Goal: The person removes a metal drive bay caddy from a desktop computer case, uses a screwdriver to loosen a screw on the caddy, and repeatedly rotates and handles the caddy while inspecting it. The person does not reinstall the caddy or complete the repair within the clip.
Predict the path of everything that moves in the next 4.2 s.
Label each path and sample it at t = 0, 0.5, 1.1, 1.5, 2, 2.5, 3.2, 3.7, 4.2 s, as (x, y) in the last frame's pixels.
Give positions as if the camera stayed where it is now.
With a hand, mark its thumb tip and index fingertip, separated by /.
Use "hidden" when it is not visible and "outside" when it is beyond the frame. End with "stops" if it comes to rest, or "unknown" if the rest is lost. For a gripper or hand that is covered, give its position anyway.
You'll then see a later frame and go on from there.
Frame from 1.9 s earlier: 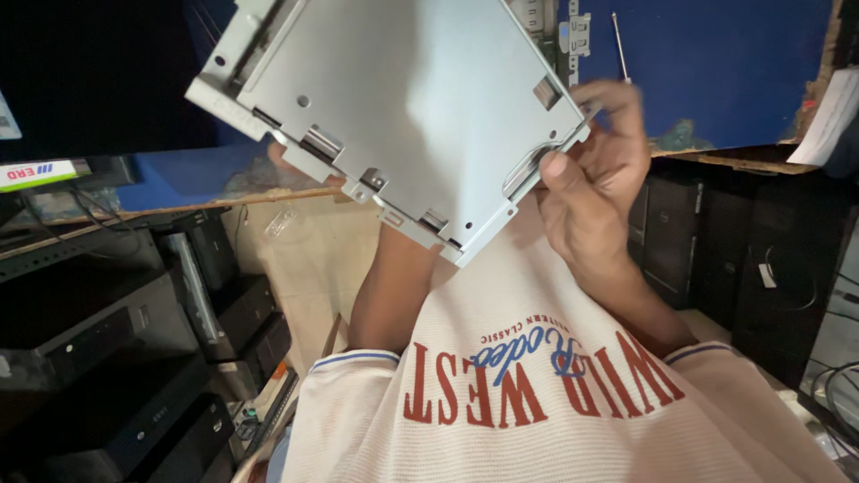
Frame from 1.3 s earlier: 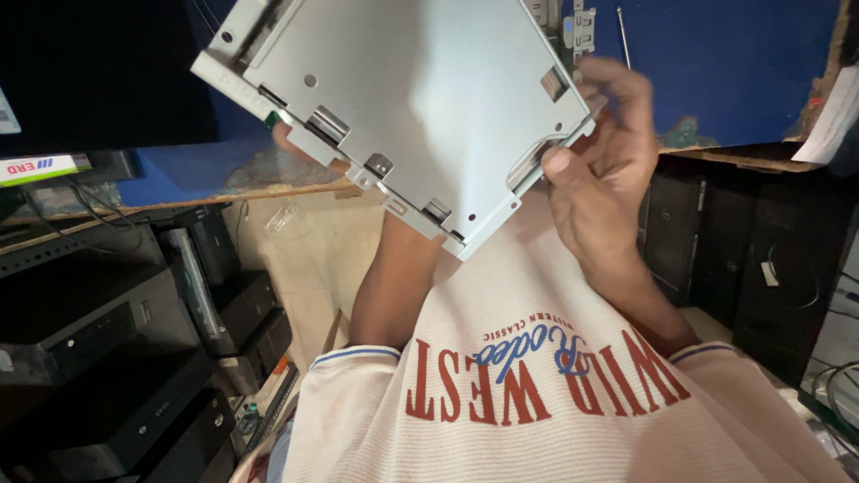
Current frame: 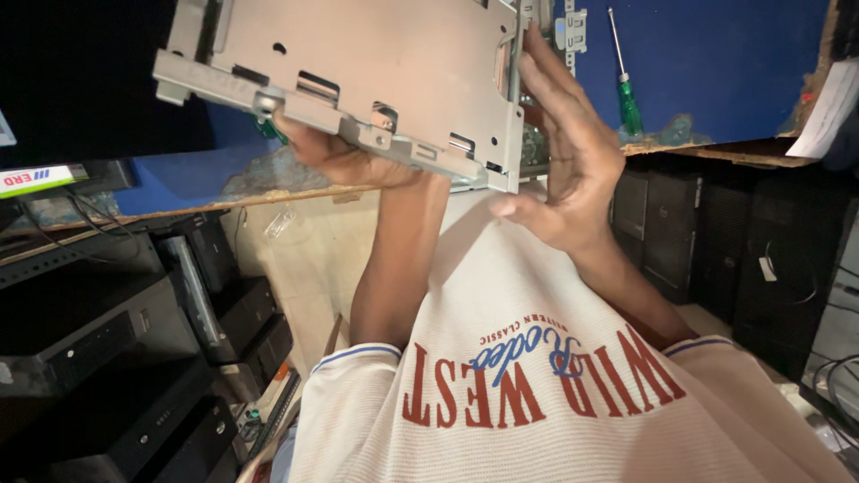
silver metal drive bay caddy: (365, 56) (364, 59) (419, 91) (496, 114) (602, 70) (549, 74) (518, 87) (526, 112) (513, 103)
left hand: (324, 138)/(283, 32) (321, 134)/(286, 24) (383, 123)/(380, 21) (547, 208)/(400, 42) (432, 191)/(427, 74) (464, 138)/(448, 71) (438, 115)/(437, 78) (504, 197)/(455, 56) (495, 171)/(433, 55)
right hand: (486, 202)/(531, 65) (499, 222)/(534, 92) (526, 188)/(595, 70) (539, 137)/(496, 137) (726, 73)/outside (630, 60)/outside (606, 96)/(647, 59) (585, 88)/(552, 34) (578, 91)/(554, 37)

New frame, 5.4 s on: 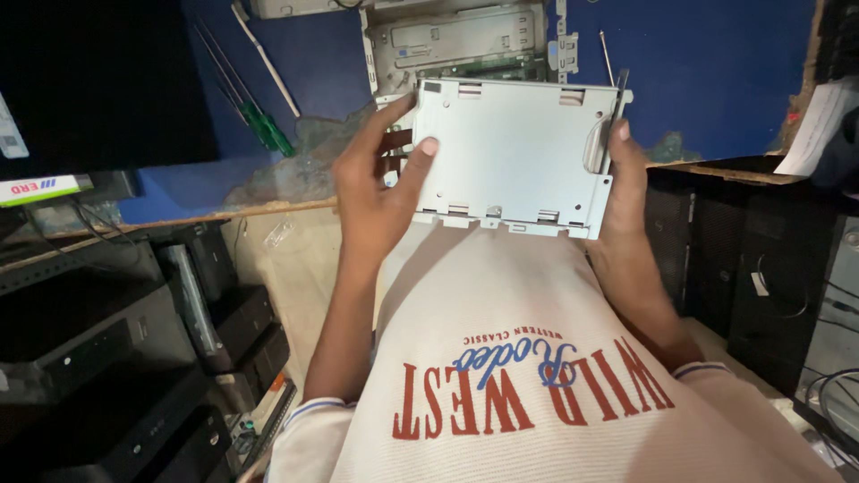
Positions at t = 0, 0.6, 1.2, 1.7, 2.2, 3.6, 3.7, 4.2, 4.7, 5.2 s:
silver metal drive bay caddy: (517, 156) (518, 159) (522, 162) (525, 171) (517, 191) (553, 179) (565, 172) (572, 145) (519, 130) (488, 153)
left hand: (434, 147)/(403, 103) (446, 157)/(415, 166) (445, 172)/(417, 188) (460, 177)/(422, 190) (451, 195)/(431, 204) (486, 210)/(442, 129) (478, 212)/(445, 123) (475, 224)/(441, 135) (411, 147)/(425, 112) (421, 117)/(408, 77)
right hand: (627, 129)/(576, 113) (620, 133)/(584, 103) (598, 134)/(588, 101) (610, 137)/(592, 116) (596, 134)/(572, 127) (663, 117)/(612, 125) (682, 115)/(629, 114) (712, 124)/(661, 112) (617, 168)/(599, 126) (521, 154)/(531, 109)

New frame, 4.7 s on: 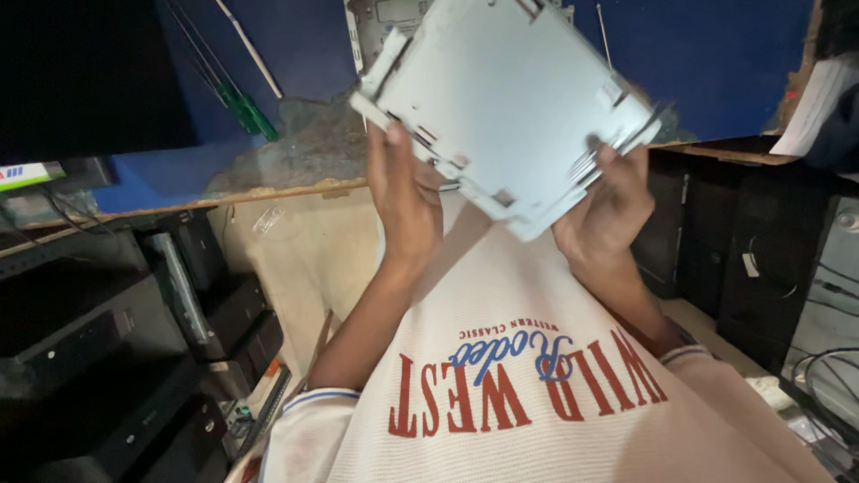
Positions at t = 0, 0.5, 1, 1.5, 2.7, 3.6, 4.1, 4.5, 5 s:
silver metal drive bay caddy: (507, 107) (475, 133) (472, 129) (486, 126) (524, 106) (517, 121) (521, 108) (525, 110) (457, 95)
left hand: (394, 129)/(408, 91) (403, 96)/(388, 53) (412, 99)/(382, 50) (411, 63)/(405, 29) (482, 181)/(436, 65) (492, 189)/(464, 80) (493, 157)/(442, 70) (486, 156)/(449, 77) (446, 119)/(422, 86)
right hand: (610, 145)/(591, 101) (510, 133)/(519, 85) (517, 132)/(521, 83) (506, 140)/(520, 89) (553, 127)/(553, 77) (552, 124)/(512, 107) (554, 120)/(551, 72) (552, 127)/(555, 76) (549, 181)/(542, 106)

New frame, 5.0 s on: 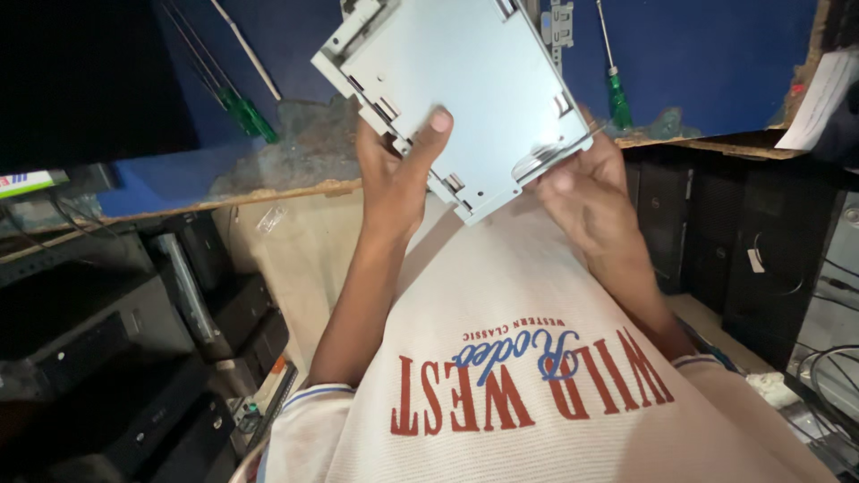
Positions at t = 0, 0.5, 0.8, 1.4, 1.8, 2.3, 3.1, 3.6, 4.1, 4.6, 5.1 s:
silver metal drive bay caddy: (456, 91) (457, 88) (457, 83) (443, 111) (431, 113) (428, 90) (412, 116) (432, 114) (413, 108) (490, 111) (528, 86)
left hand: (445, 116)/(421, 82) (441, 112)/(425, 90) (440, 107)/(419, 76) (403, 136)/(391, 85) (384, 141)/(380, 86) (377, 100)/(368, 58) (394, 57)/(441, 6) (395, 88)/(453, 57) (380, 97)/(429, 56) (461, 136)/(402, 79) (432, 127)/(466, 70)
right hand: (549, 178)/(542, 102) (536, 156)/(538, 95) (535, 157)/(545, 98) (508, 196)/(543, 132) (499, 191)/(529, 134) (496, 169)/(524, 112) (446, 206)/(514, 189) (458, 187)/(536, 154) (460, 184)/(492, 144) (502, 178)/(521, 120) (590, 143)/(539, 127)

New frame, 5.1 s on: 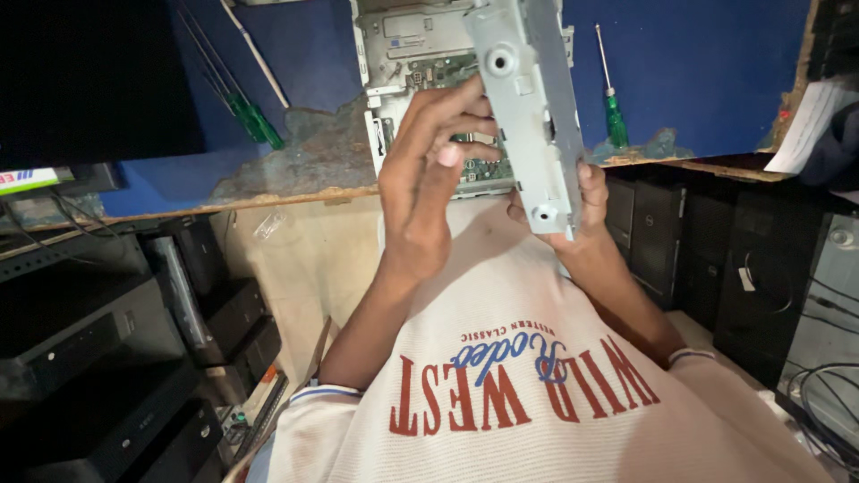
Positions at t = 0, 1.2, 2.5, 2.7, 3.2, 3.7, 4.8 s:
silver metal drive bay caddy: (532, 110) (463, 229) (467, 154) (496, 117) (567, 127) (562, 135) (532, 140)
left hand: (443, 148)/(475, 95) (391, 159)/(461, 115) (400, 103)/(456, 98) (407, 114)/(422, 95) (397, 123)/(470, 116) (439, 135)/(475, 120) (472, 185)/(444, 78)
right hand: (590, 164)/(541, 147) (492, 315)/(498, 319) (495, 203)/(543, 184) (540, 175)/(573, 145) (632, 114)/(666, 35) (624, 103)/(642, 31) (681, 78)/(584, 53)

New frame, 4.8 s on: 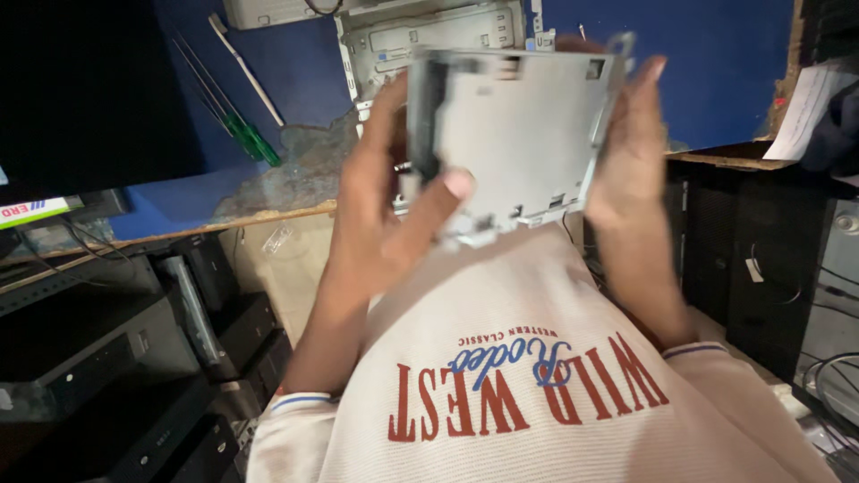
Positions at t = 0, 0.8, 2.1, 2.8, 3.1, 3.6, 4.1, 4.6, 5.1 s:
silver metal drive bay caddy: (513, 137) (505, 137) (531, 133) (529, 108) (531, 143) (486, 135) (521, 120) (543, 105) (534, 103)
left hand: (454, 184)/(422, 81) (415, 157)/(417, 101) (430, 151)/(424, 126) (475, 182)/(435, 89) (485, 214)/(462, 137) (382, 152)/(415, 108) (445, 147)/(441, 124) (457, 143)/(448, 135) (444, 138)/(435, 142)
right hand: (655, 65)/(561, 48) (574, 152)/(619, 50) (653, 117)/(668, 89) (598, 88)/(568, 81) (585, 85)/(544, 81) (571, 139)/(595, 99) (623, 70)/(641, 56) (659, 75)/(677, 60) (636, 74)/(658, 69)

